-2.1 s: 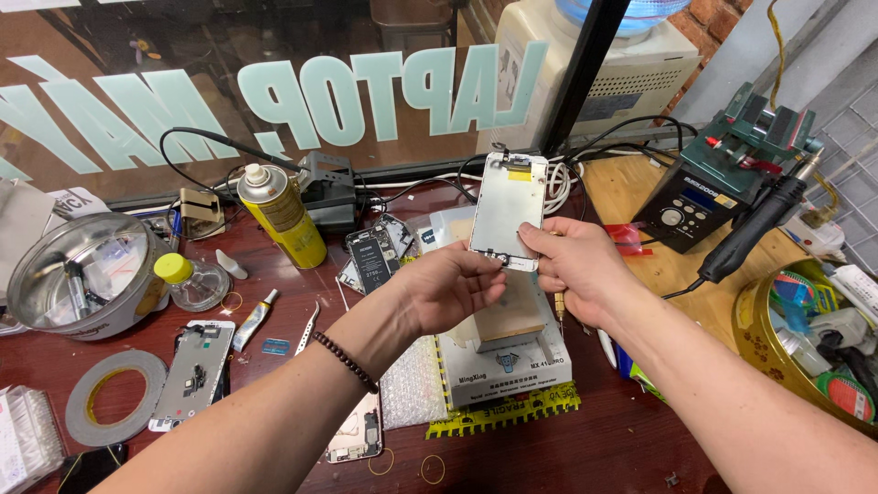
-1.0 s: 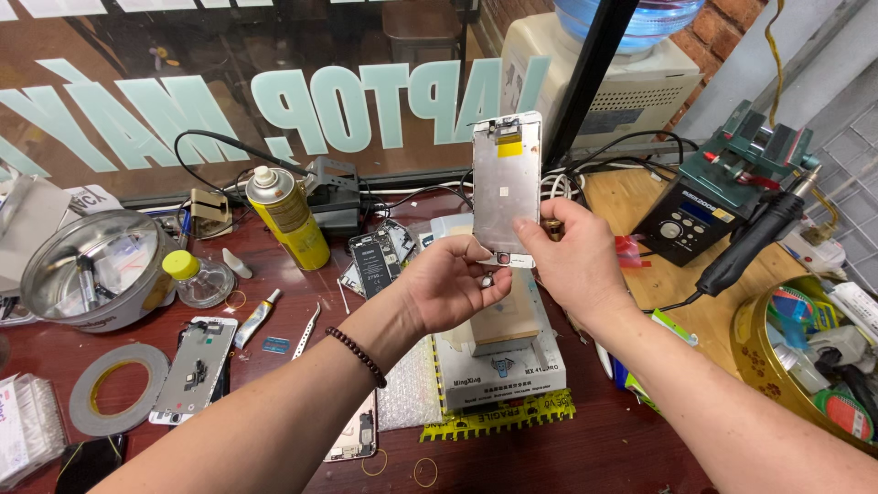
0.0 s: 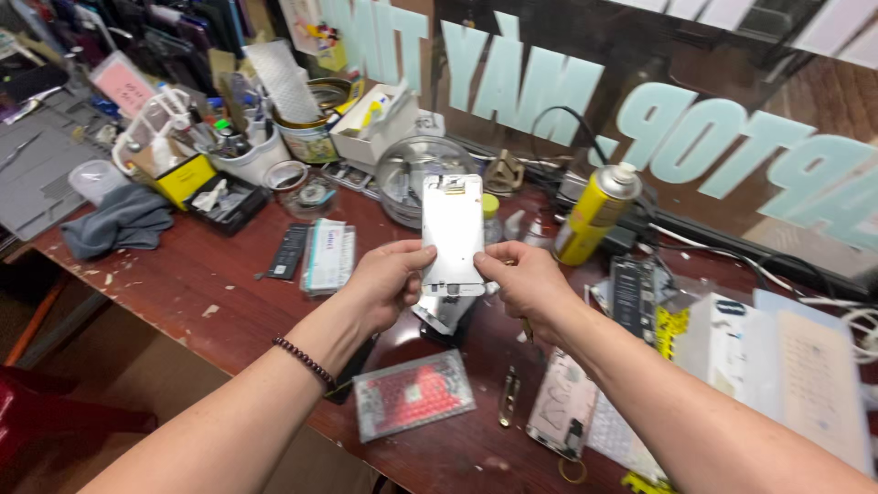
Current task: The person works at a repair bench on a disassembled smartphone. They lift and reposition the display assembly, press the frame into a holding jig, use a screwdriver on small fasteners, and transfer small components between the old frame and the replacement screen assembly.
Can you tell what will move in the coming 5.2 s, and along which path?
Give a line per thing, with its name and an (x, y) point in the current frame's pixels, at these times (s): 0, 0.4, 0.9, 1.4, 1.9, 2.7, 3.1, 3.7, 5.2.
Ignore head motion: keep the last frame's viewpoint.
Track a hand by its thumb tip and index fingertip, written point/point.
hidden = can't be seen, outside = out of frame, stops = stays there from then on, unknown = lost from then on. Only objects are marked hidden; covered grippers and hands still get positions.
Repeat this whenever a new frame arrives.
white phone display with yellow tape: (453, 235) (241, 280) (223, 293) (216, 291) (216, 291) (216, 291) (216, 291) (216, 291) hidden
white phone display with green sticker: (446, 310) (446, 310) (446, 310) (446, 310) (446, 310) (461, 289) (466, 281) (505, 277) (809, 385)
brass precision screwdriver: (523, 313) (354, 273) (352, 252) (442, 207) (638, 260) (722, 279) (694, 285) outside outside
small round home button: hidden hidden hidden (380, 232) (595, 260) hidden hidden hidden (858, 458)
left hand: (433, 253)/(437, 252) (224, 292)/(230, 291) (204, 297)/(195, 308) (336, 186)/(391, 205) (522, 201)/(594, 223) (465, 293)/(439, 265) (471, 305)/(446, 268) (504, 305)/(484, 259) (829, 393)/(772, 346)
right hand: (479, 261)/(481, 264) (336, 230)/(340, 222) (337, 231)/(336, 235) (422, 207)/(425, 215) (600, 266)/(613, 260) (672, 277)/(673, 283) (653, 289)/(657, 292) (841, 348)/(842, 352) (858, 396)/(851, 393)

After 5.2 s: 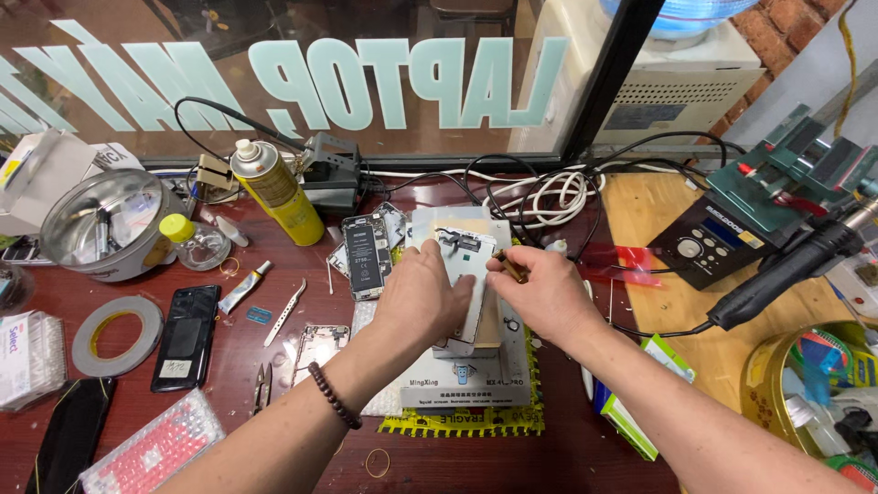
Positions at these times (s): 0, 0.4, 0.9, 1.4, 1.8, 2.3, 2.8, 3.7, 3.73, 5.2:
brass precision screwdriver: (510, 268) (490, 284) (489, 279) (490, 274) (487, 276) (556, 279) (556, 328) stops
black front camera flex cable: (456, 290) (456, 290) (456, 290) (456, 290) (455, 288) (462, 289) (462, 283) (461, 244) (462, 244) (464, 196)
left hand: (472, 282)/(431, 258) (404, 282)/(420, 275) (433, 295)/(441, 283) (432, 284)/(436, 270) (441, 295)/(439, 283) (442, 286)/(441, 286) (444, 279)/(441, 285) (452, 261)/(441, 241) (451, 258)/(442, 238) (448, 192)/(442, 198)
right hand: (490, 275)/(497, 271) (468, 302)/(484, 295) (473, 288)/(483, 285) (471, 288)/(482, 281) (471, 283)/(484, 286) (550, 262)/(549, 261) (544, 307)/(557, 294) (483, 254)/(481, 248) (484, 252)/(482, 247) (518, 210)/(521, 207)

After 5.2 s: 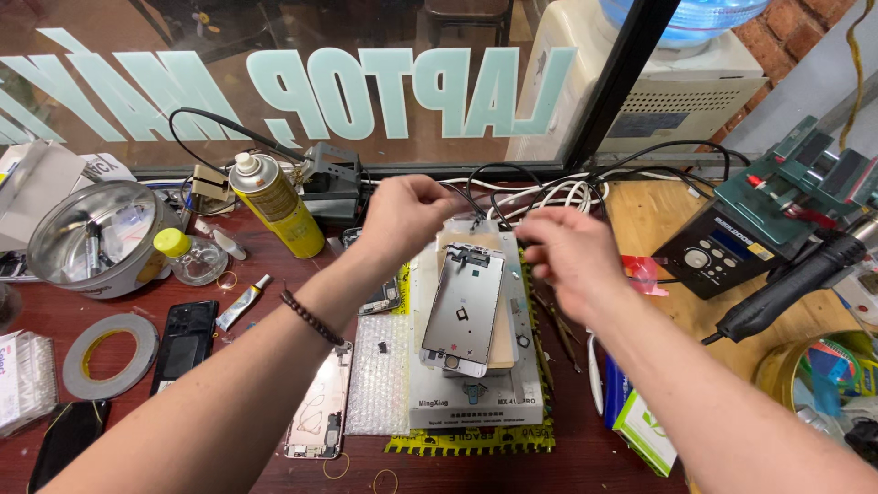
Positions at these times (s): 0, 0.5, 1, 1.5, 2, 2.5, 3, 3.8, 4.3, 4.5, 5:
black front camera flex cable: (473, 211) (465, 221) (469, 224) (476, 206) (487, 215) (482, 217) (474, 226) (464, 222) (469, 218) (383, 219) (253, 262)
left hand: (457, 207)/(450, 212) (450, 196)/(450, 204) (480, 217)/(481, 211) (462, 194)/(463, 186) (471, 229)/(483, 205) (470, 226)/(476, 219) (464, 221)/(471, 218) (454, 223)/(457, 218) (456, 231)/(457, 224) (375, 222)/(373, 217) (249, 266)/(246, 260)
right hand: (528, 224)/(531, 221) (542, 218)/(540, 231) (522, 211)/(518, 221) (509, 206)/(506, 213) (505, 233)/(502, 230) (579, 243)/(581, 252) (550, 310)/(549, 313) (656, 250)/(624, 268) (487, 220)/(490, 199) (426, 215)/(431, 219) (304, 320)/(301, 310)

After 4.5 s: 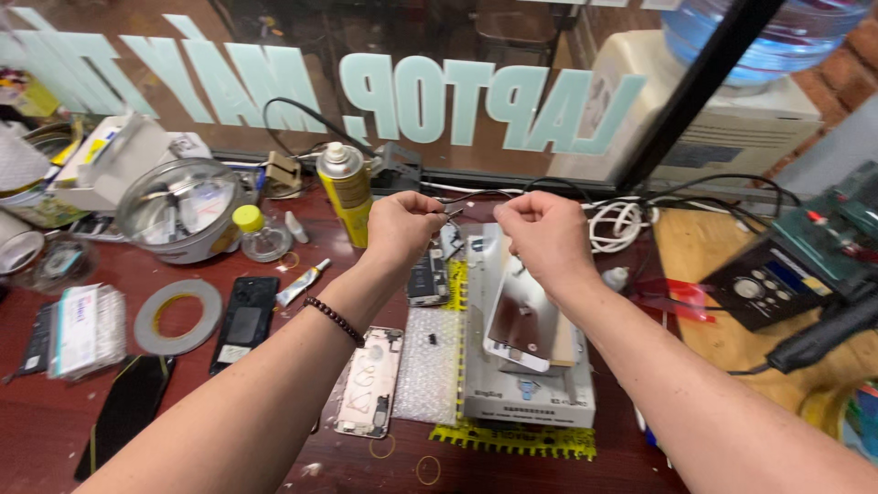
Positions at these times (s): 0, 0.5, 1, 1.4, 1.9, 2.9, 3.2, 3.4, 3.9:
curved metal tweezers: (339, 314) (339, 314) (338, 324) (349, 289) (566, 230) (565, 258) (564, 265) stops
black front camera flex cable: (453, 215) (325, 243) (322, 248) (336, 240) (478, 195) (539, 245) stops
left hand: (444, 217)/(442, 213) (317, 246)/(316, 241) (317, 250)/(313, 245) (328, 244)/(326, 240) (465, 197)/(465, 190) (532, 244)/(537, 229) stops
right hand: (501, 214)/(503, 219) (355, 305)/(352, 296) (349, 307)/(357, 299) (359, 278)/(371, 272) (565, 215)/(564, 205) (569, 277)/(568, 265) (564, 281)/(562, 270) (568, 280)/(567, 269) (562, 277)/(560, 266)

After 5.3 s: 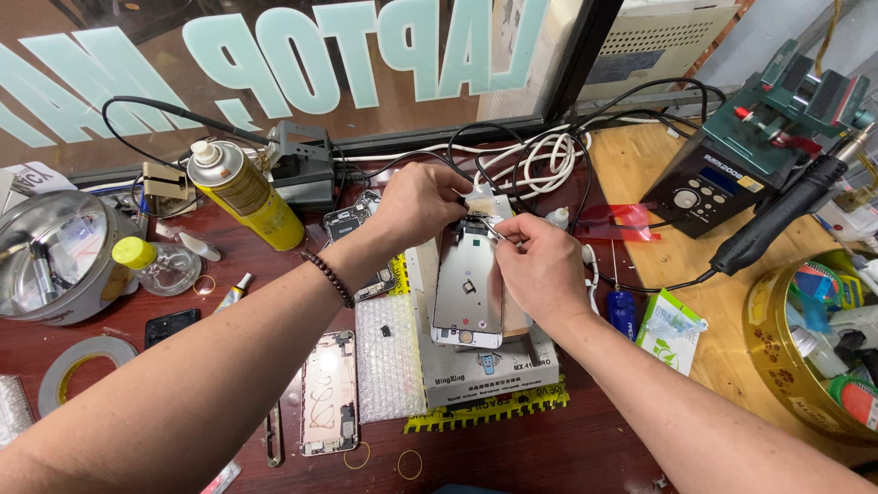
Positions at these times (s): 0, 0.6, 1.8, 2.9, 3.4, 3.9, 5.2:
curved metal tweezers: (492, 231) (492, 233) (492, 234) (493, 234) (494, 235) (498, 235) (535, 193)
left hand: (459, 212)/(467, 190) (461, 213)/(471, 192) (467, 217)/(475, 196) (466, 209)/(471, 197) (471, 208)/(467, 200) (429, 178)/(450, 178) (381, 323)/(383, 308)
right hand: (504, 242)/(498, 233) (502, 242)/(498, 233) (501, 243)/(497, 233) (501, 244)/(497, 234) (503, 243)/(499, 233) (502, 243)/(498, 231) (515, 208)/(514, 200)

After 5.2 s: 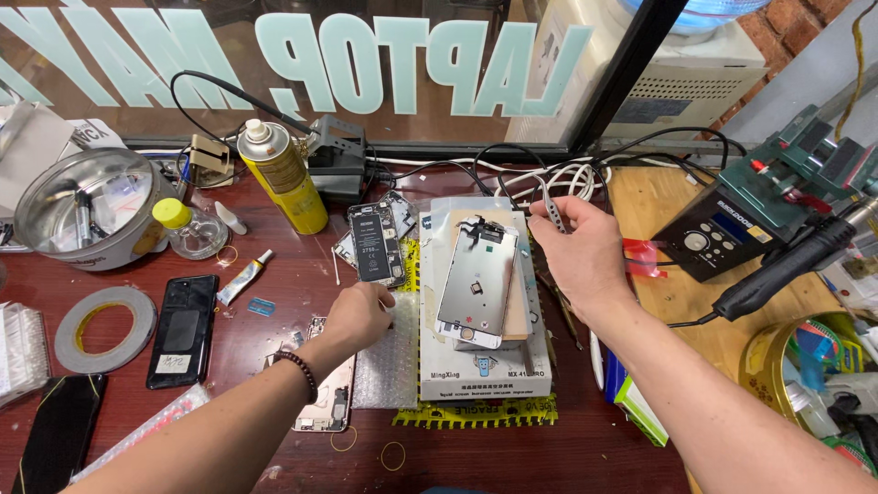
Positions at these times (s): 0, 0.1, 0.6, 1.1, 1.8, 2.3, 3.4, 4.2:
curved metal tweezers: (551, 210) (545, 218) (537, 231) (536, 202) (524, 173) (521, 175) (599, 243) (566, 341)
small black earpiece speaker: (476, 288) (476, 288) (476, 287) (503, 228) (496, 205) (493, 200) (486, 202) (497, 229)
left hand: (386, 316)/(390, 303) (392, 293)/(394, 284) (474, 293)/(469, 287) (497, 235)/(496, 241) (486, 204)/(490, 207) (479, 202)/(492, 209) (478, 201)/(485, 207) (491, 226)/(490, 235)
right hand: (531, 220)/(531, 214) (527, 229)/(528, 228) (518, 237)/(520, 242) (521, 229)/(511, 221) (509, 207)/(502, 199) (510, 200)/(502, 200) (588, 216)/(577, 222) (551, 257)/(547, 260)

